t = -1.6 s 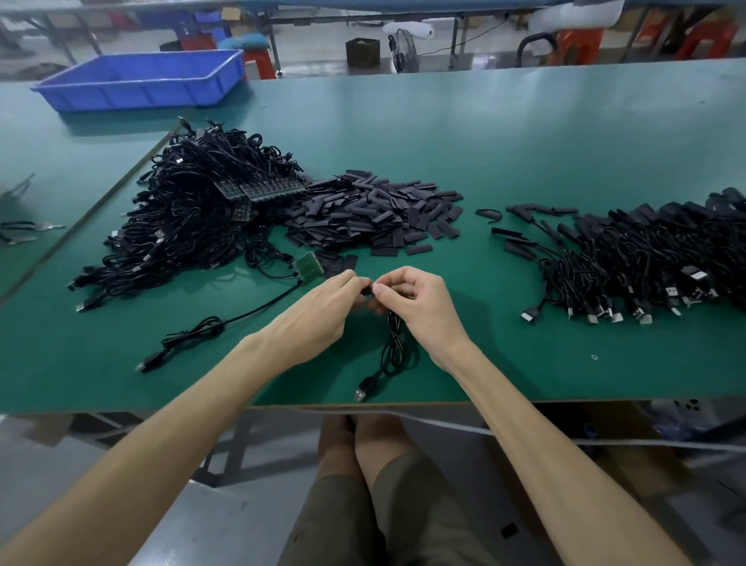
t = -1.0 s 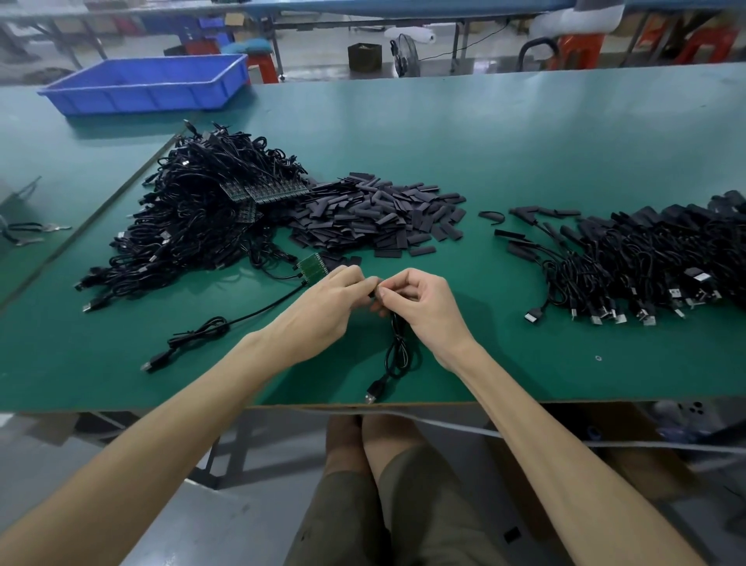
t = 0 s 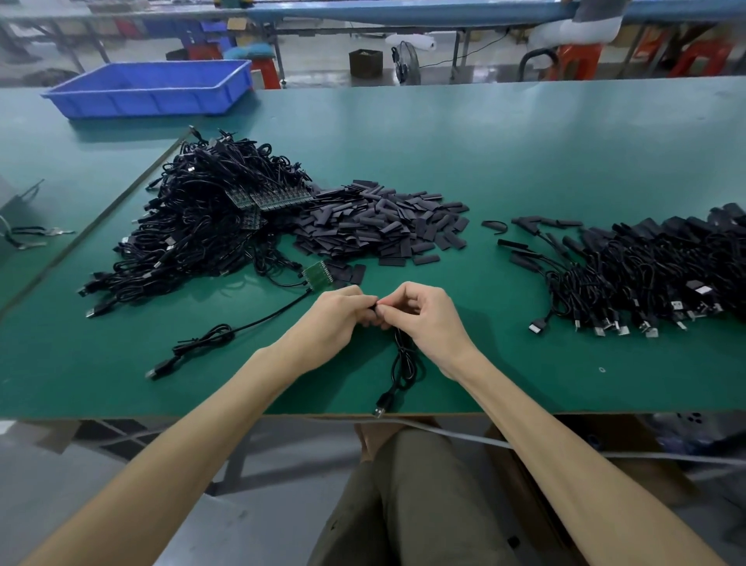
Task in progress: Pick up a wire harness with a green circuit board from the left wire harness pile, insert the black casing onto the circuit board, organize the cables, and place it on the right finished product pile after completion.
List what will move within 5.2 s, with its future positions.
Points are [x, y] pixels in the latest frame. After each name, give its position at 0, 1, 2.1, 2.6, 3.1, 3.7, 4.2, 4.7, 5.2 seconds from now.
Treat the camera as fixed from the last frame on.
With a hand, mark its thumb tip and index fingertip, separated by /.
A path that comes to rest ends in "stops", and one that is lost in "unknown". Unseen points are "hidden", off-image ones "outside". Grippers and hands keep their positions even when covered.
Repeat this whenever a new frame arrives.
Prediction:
black USB cable with circuit board: [404, 362] [403, 363] [390, 319] [565, 274] [555, 281] hidden hidden hidden hidden
black USB cable with circuit board: [219, 335] [219, 335] [219, 335] [219, 335] [219, 335] [255, 332] [294, 330] [263, 326] [303, 322]
black USB cable with circuit board: [275, 265] [275, 265] [275, 265] [275, 265] [275, 265] [279, 274] [283, 284] [301, 279] [284, 271]
flat black casing sleeve: [373, 307] [362, 297] [408, 271] hidden hidden hidden hidden hidden hidden
left hand: [360, 310]/[376, 312] [350, 293]/[356, 282] [415, 290]/[409, 306] [587, 247]/[567, 261] [446, 221]/[462, 217] [335, 278]/[328, 273] [373, 290]/[373, 292] [381, 296]/[381, 298] [309, 273]/[305, 258]
right hand: [379, 312]/[382, 312] [377, 308]/[378, 303] [423, 269]/[417, 270] unknown

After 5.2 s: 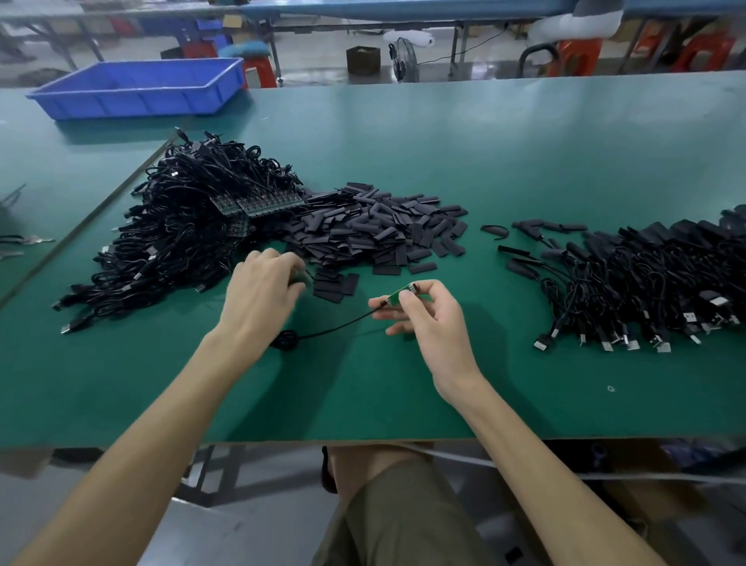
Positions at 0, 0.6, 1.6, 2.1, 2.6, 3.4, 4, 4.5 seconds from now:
black USB cable with circuit board: [291, 338] [328, 350] [329, 351] [324, 349] [323, 356] [328, 362] stops
black USB cable with circuit board: [270, 283] [251, 273] stops
flat black casing sleeve: hidden hidden [384, 283] [376, 268] [376, 263] [387, 271] [384, 282] [381, 289]
left hand: [301, 282]/[296, 265] [353, 273]/[353, 276] [382, 281]/[395, 276] [369, 259]/[379, 259] [373, 261]/[382, 254] [387, 272]/[392, 260] [387, 274]/[387, 265] [379, 278]/[384, 284]
right hand: [406, 293]/[402, 297] [414, 283]/[402, 291] [410, 284]/[398, 281] [396, 295]/[396, 299] [401, 291]/[394, 296] [403, 290]/[398, 297] [396, 293]/[402, 296] [390, 304]/[392, 303]

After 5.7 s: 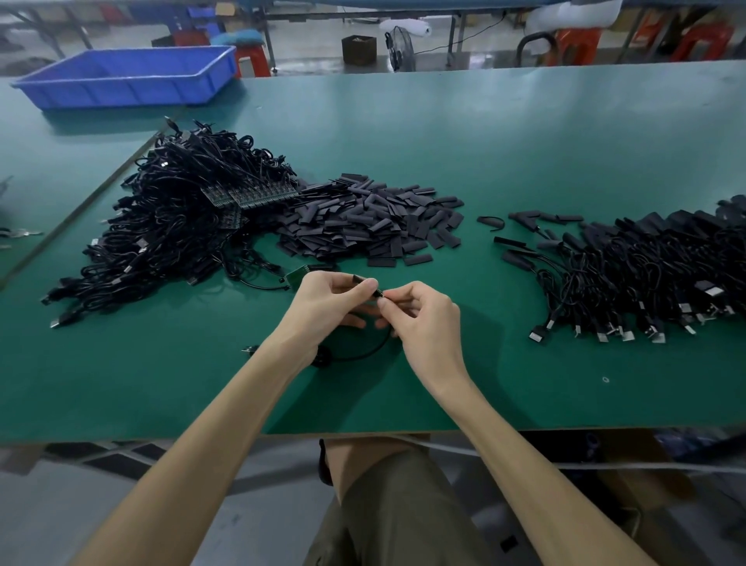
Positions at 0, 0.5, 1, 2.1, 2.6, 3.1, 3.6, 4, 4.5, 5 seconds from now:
left hand: [374, 282]/[378, 295] [376, 284]/[378, 280] [378, 290]/[384, 280] [364, 278]/[366, 273] [369, 288]/[369, 287] [371, 293]/[371, 292] [364, 284]/[368, 266] [363, 283]/[369, 271] [359, 282]/[368, 273] [368, 286]/[373, 272]
right hand: [381, 302]/[383, 304] [371, 311]/[391, 314] [366, 314]/[389, 310] [370, 308]/[378, 303] [372, 306]/[387, 303] [372, 308]/[387, 309] stops

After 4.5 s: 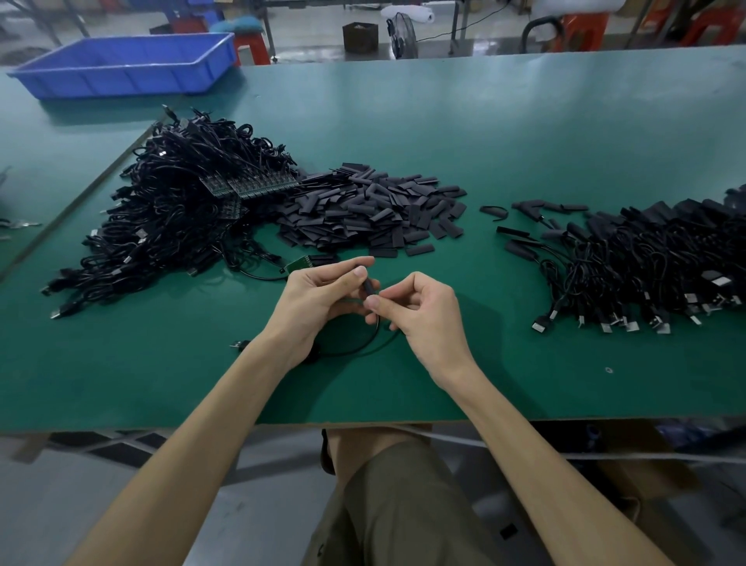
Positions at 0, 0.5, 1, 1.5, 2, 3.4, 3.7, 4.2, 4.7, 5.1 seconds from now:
black USB cable with circuit board: [317, 352] [318, 352] [320, 350] [368, 345] [552, 259] [582, 285] stops
black USB cable with circuit board: [241, 257] [241, 257] [241, 257] [241, 257] [241, 257] [279, 281] [280, 280] [324, 293] [340, 305] [349, 311]
black USB cable with circuit board: [270, 258] [270, 258] [270, 258] [270, 258] [270, 258] [295, 265] [291, 267] [282, 238] [264, 250] [264, 250]
flat black casing sleeve: [367, 286] [369, 286] [373, 286] [419, 268] hidden hidden hidden hidden hidden hidden
left hand: [361, 273]/[370, 263] [370, 276]/[376, 262] [369, 275]/[374, 262] [400, 295]/[400, 308] [537, 207]/[529, 215] [370, 290]/[370, 289] [372, 288]/[370, 287] [325, 260]/[318, 258] [322, 266]/[324, 247] [343, 273]/[338, 266]
right hand: [368, 301]/[385, 303] [369, 300]/[385, 303] [372, 298]/[389, 299] [427, 262]/[426, 270] [414, 291]/[408, 279] [375, 289]/[383, 299] [377, 287]/[386, 299] [391, 281]/[388, 284] [420, 266]/[404, 265] [414, 271]/[392, 265]

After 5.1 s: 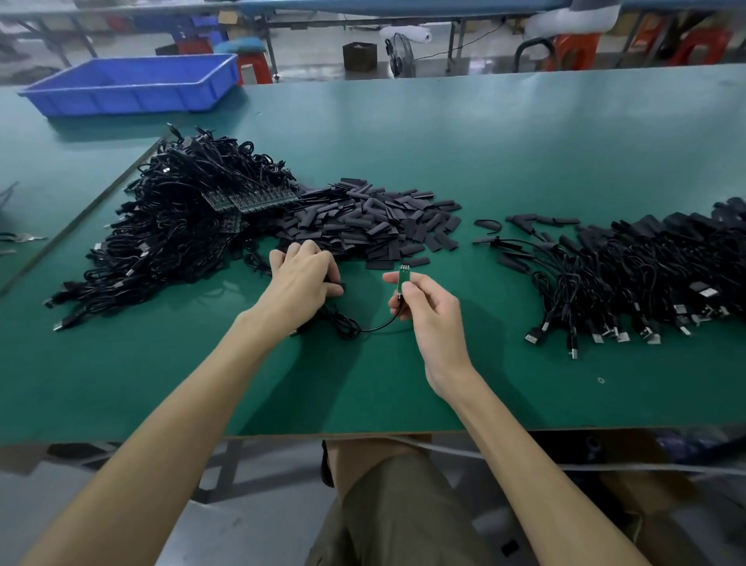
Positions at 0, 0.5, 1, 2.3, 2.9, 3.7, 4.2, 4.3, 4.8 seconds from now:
black USB cable with circuit board: [343, 324] [344, 326] [345, 340] [349, 351] stops
flat black casing sleeve: [335, 286] [362, 278] [366, 282] [368, 309] [370, 303] [370, 303] [371, 303] [369, 301] [365, 294]
left hand: [339, 287]/[334, 280] [360, 288]/[371, 269] [352, 285]/[369, 274] [361, 309]/[375, 305] [358, 310]/[375, 302] [351, 304]/[371, 293] [361, 305]/[378, 294] [364, 306]/[378, 294] [353, 290]/[351, 279]
right hand: [407, 285]/[385, 279] [394, 288]/[379, 289] [387, 295]/[370, 307] [372, 302]/[384, 292] [379, 296]/[379, 297] [379, 303]/[377, 295] [382, 300]/[381, 295] [383, 301]/[382, 292] [381, 302]/[376, 299]

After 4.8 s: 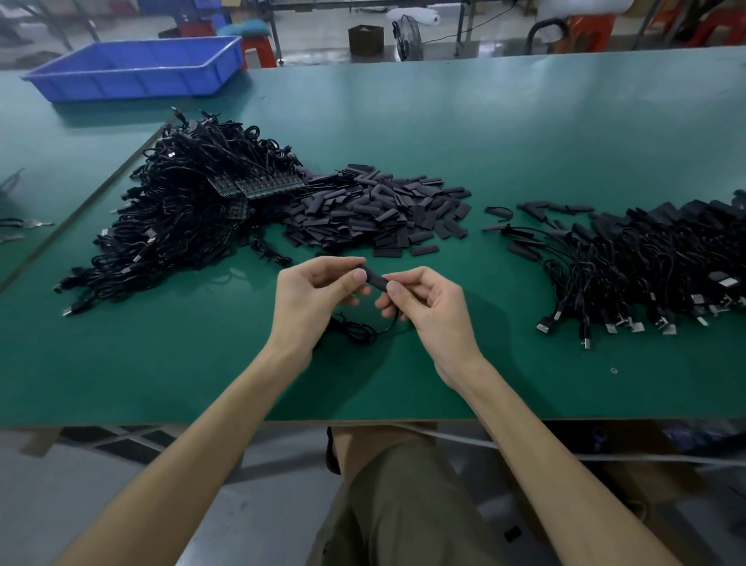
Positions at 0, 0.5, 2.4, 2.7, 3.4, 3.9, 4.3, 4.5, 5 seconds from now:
black USB cable with circuit board: [357, 331] [359, 333] [561, 281] [562, 284] hidden hidden hidden hidden hidden
black USB cable with circuit board: [269, 252] [269, 252] [269, 252] [269, 252] [369, 300] [413, 345] stops
flat black casing sleeve: hidden hidden hidden hidden hidden hidden [332, 260] [342, 258] [372, 275]
left hand: [363, 275]/[361, 264] [372, 265]/[372, 260] [564, 251]/[546, 239] [391, 238]/[395, 229] [387, 282]/[382, 292] [332, 256]/[333, 256] [333, 265]/[331, 258] [336, 267]/[344, 258] [360, 276]/[377, 264]

